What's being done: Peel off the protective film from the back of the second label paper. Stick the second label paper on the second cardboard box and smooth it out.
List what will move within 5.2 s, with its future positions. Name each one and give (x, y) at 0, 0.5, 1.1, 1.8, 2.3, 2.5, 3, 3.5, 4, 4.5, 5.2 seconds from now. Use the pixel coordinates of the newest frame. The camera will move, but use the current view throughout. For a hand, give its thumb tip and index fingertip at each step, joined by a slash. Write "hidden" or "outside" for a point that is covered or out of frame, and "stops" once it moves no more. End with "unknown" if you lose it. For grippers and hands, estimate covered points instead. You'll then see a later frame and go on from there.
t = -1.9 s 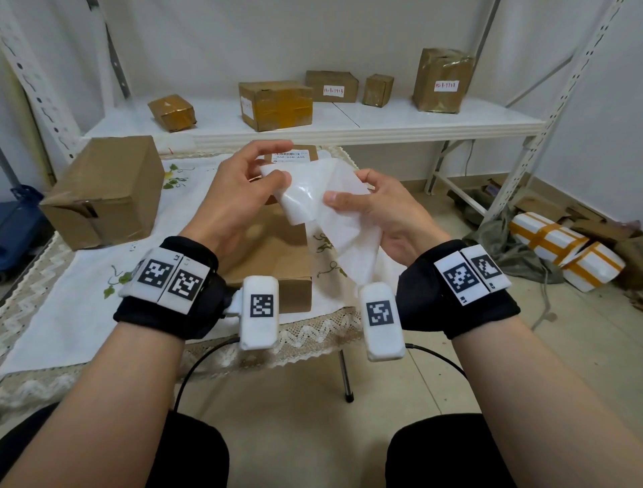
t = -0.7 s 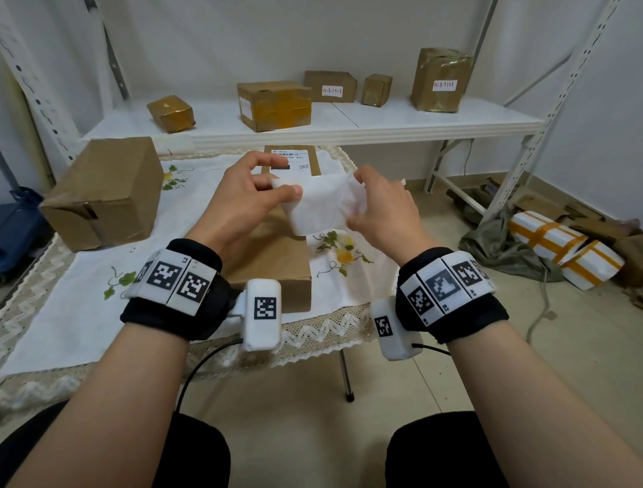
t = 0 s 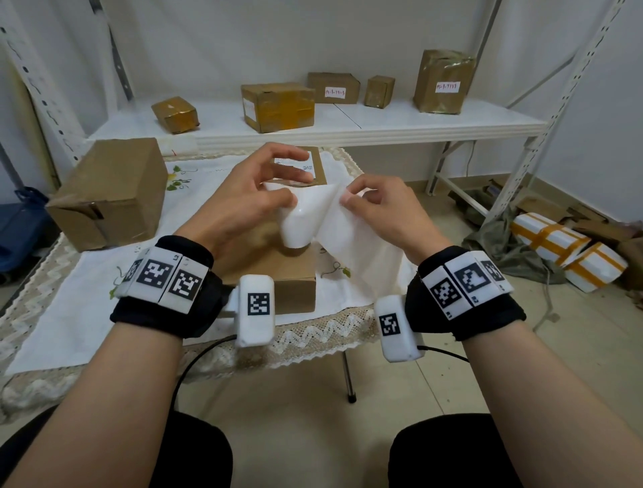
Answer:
white shipping label: (304, 213) (321, 220) (322, 208) (306, 185) (306, 180) (275, 163) (271, 162) (271, 163) (270, 163) (266, 162) (254, 163)
translucent white backing film: (360, 241) (371, 230) (374, 228) (369, 224) (371, 220) (373, 223) (370, 230) (363, 244) (365, 282) stops
left hand: (293, 201)/(307, 160) (297, 207)/(333, 196) (295, 196)/(327, 184) (278, 172)/(303, 158) (261, 161)/(285, 150) (249, 148)/(263, 141) (253, 141)/(262, 140) (253, 142)/(262, 140) (254, 142)/(261, 141) (241, 143)/(257, 133) (244, 150)/(251, 119)
right hand: (341, 195)/(344, 203) (357, 186)/(353, 199) (368, 189)/(367, 193) (380, 182)/(375, 187) (391, 180)/(384, 184) (393, 194)/(386, 187) (375, 184)/(388, 185) (359, 193)/(352, 197) (323, 237)/(329, 239) (318, 223)/(331, 229) (282, 161)/(269, 157)

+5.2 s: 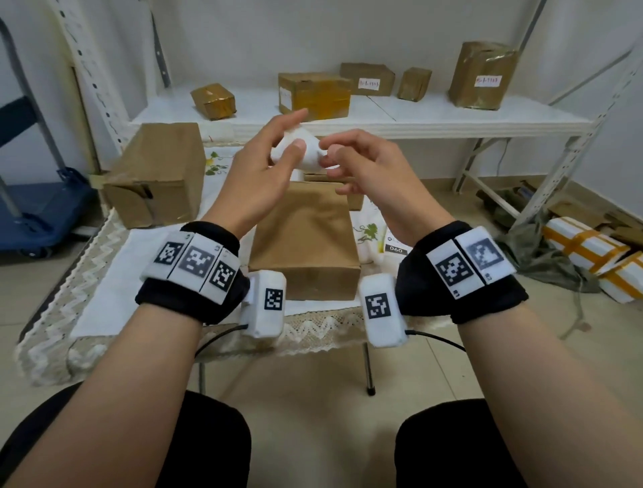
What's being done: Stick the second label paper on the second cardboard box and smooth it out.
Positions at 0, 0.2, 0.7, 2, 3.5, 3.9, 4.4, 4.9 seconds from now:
white shipping label: (304, 150) (305, 140) (315, 166) (317, 175) (313, 209) (312, 215) (313, 219) (309, 221)
left hand: (298, 136)/(305, 105) (312, 142)/(307, 95) (334, 192)/(305, 107) (286, 191)/(275, 171) (298, 232)/(301, 208) (295, 226)/(304, 219) (298, 230)/(306, 222) (301, 234)/(304, 216)
right hand: (333, 148)/(320, 144) (316, 130)/(315, 141) (324, 157)/(322, 160) (337, 140)/(325, 174) (316, 181)/(325, 179) (315, 189)/(320, 188) (315, 192)/(319, 194) (328, 200)/(336, 185)

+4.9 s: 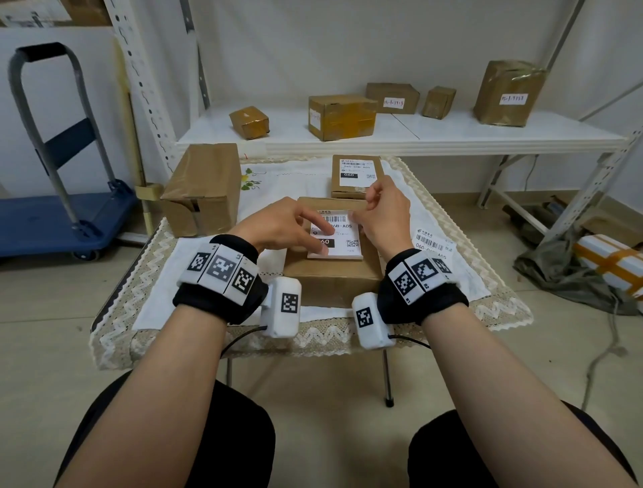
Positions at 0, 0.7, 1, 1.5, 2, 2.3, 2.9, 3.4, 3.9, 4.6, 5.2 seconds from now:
white shipping label: (337, 234) (335, 237) (334, 239) (335, 239) (348, 209) (352, 206) (360, 230) (360, 223) (365, 227) (371, 246) (360, 248)
flat brown cardboard box: (333, 252) (333, 252) (333, 252) (333, 251) (341, 216) (350, 212) (353, 232) (359, 222) (359, 225) (366, 239) (365, 233)
left hand: (329, 247)/(333, 230) (326, 261)/(324, 216) (317, 264)/(317, 212) (324, 234)/(303, 247) (336, 208)/(313, 172) (345, 204)/(326, 168) (345, 225)/(345, 182) (349, 213)/(342, 172) (351, 221)/(346, 173) (363, 231)/(362, 177) (362, 223)/(356, 169)
right hand: (354, 216)/(362, 202) (328, 247)/(337, 219) (339, 260)/(348, 215) (339, 251)/(349, 211) (360, 204)/(371, 177) (361, 199)/(372, 145) (393, 166)/(424, 135) (359, 184)/(384, 139) (400, 162)/(433, 126) (382, 163)/(414, 122) (357, 179)/(389, 133)

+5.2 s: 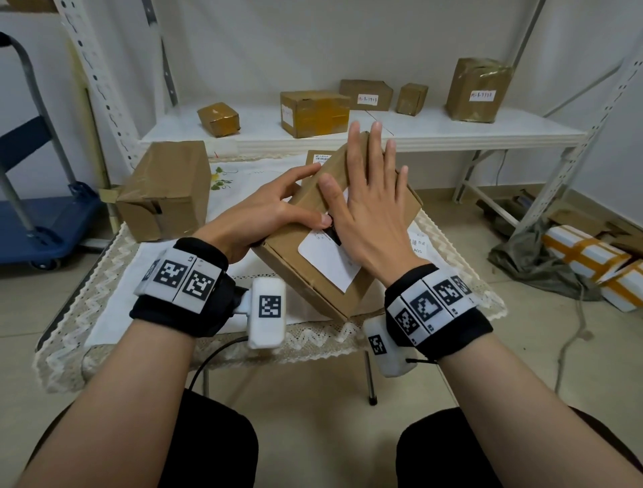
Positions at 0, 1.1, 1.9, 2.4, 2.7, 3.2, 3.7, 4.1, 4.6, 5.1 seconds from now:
white shipping label: (332, 247) (338, 234) (335, 218) (325, 202) (325, 207) (326, 178) (331, 165) (340, 170) (344, 169) (362, 158)
flat brown cardboard box: (335, 231) (328, 223) (322, 214) (314, 199) (315, 202) (325, 176) (338, 172) (351, 170) (355, 170) (368, 165)
left hand: (332, 220)/(326, 164) (331, 213)/(324, 158) (318, 205)/(311, 154) (312, 194)/(296, 149) (307, 197)/(298, 149) (301, 162)/(274, 127) (356, 179)/(319, 124) (339, 185)/(301, 131) (362, 203)/(324, 137) (390, 228)/(357, 161)
right hand: (326, 175)/(357, 126) (351, 150)/(388, 109) (356, 154)/(391, 117) (334, 169)/(365, 125) (365, 153)/(406, 122) (349, 155)/(364, 155) (344, 150)/(369, 146) (361, 152)/(391, 147) (364, 150)/(395, 149) (375, 146)/(422, 163)

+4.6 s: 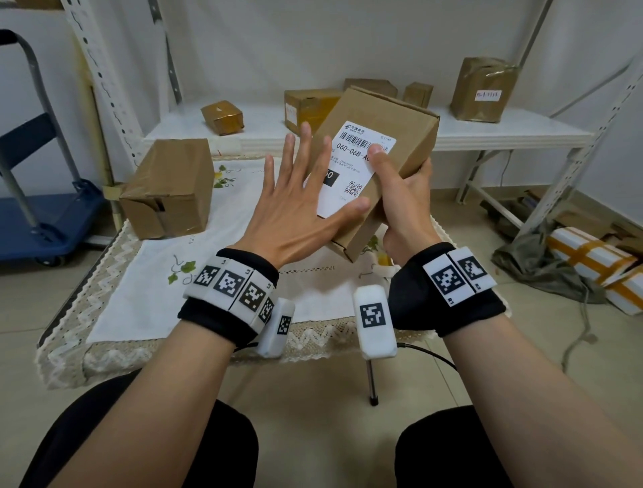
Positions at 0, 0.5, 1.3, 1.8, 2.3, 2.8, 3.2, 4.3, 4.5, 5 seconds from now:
white shipping label: (349, 168) (367, 156) (337, 172) (336, 176) (330, 186) (323, 173) (308, 156) (315, 156) (309, 156) (313, 147)
flat brown cardboard box: (360, 169) (373, 164) (356, 169) (353, 173) (328, 174) (319, 160) (292, 150) (296, 153) (294, 155) (302, 159)
left hand: (366, 202)/(328, 136) (395, 227)/(362, 159) (333, 179)/(289, 134) (336, 175)/(291, 127) (308, 164)/(307, 177) (310, 147)/(291, 156) (281, 136)/(264, 151) (299, 145)/(274, 157) (297, 149)/(274, 160) (300, 150)/(292, 161)
right hand: (368, 149)/(400, 148) (380, 145)/(428, 162) (355, 161)/(394, 155) (353, 161)/(387, 153) (360, 151)/(367, 144) (306, 183)/(336, 128) (318, 187)/(352, 135) (296, 185)/(335, 132) (288, 192)/(326, 137) (284, 187)/(309, 136)

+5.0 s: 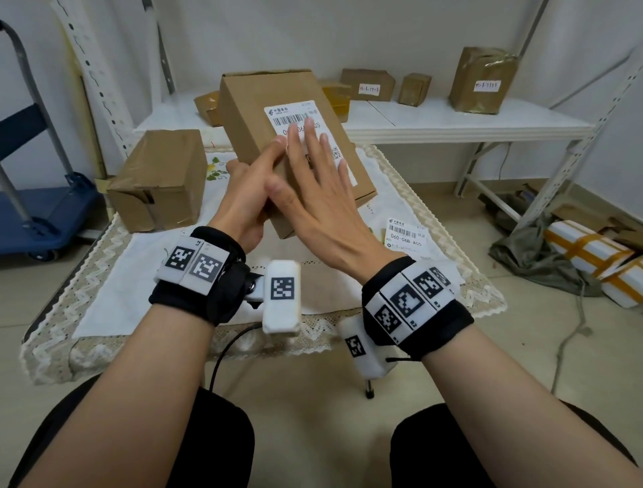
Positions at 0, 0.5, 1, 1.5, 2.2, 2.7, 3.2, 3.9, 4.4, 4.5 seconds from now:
white shipping label: (304, 136) (323, 155) (313, 156) (300, 175) (297, 192) (306, 193) (304, 187) (295, 192) (291, 231) (296, 228)
flat brown cardboard box: (293, 149) (318, 150) (310, 156) (297, 163) (293, 174) (296, 173) (300, 173) (291, 172) (281, 173) (285, 173)
left hand: (292, 140)/(284, 151) (290, 136)/(302, 145) (333, 152)/(283, 103) (299, 138)/(247, 98) (295, 127)/(243, 82) (310, 131)/(252, 80) (284, 116)/(219, 75) (274, 109)/(205, 72) (282, 92)/(208, 53) (284, 95)/(210, 58)
right hand: (273, 177)/(301, 124) (347, 139)/(368, 143) (332, 151)/(335, 152) (309, 154)/(328, 149) (312, 171)/(320, 152) (317, 166)/(325, 144) (323, 167)/(334, 138) (307, 172)/(330, 133) (289, 193)/(314, 135) (292, 190)/(318, 134)

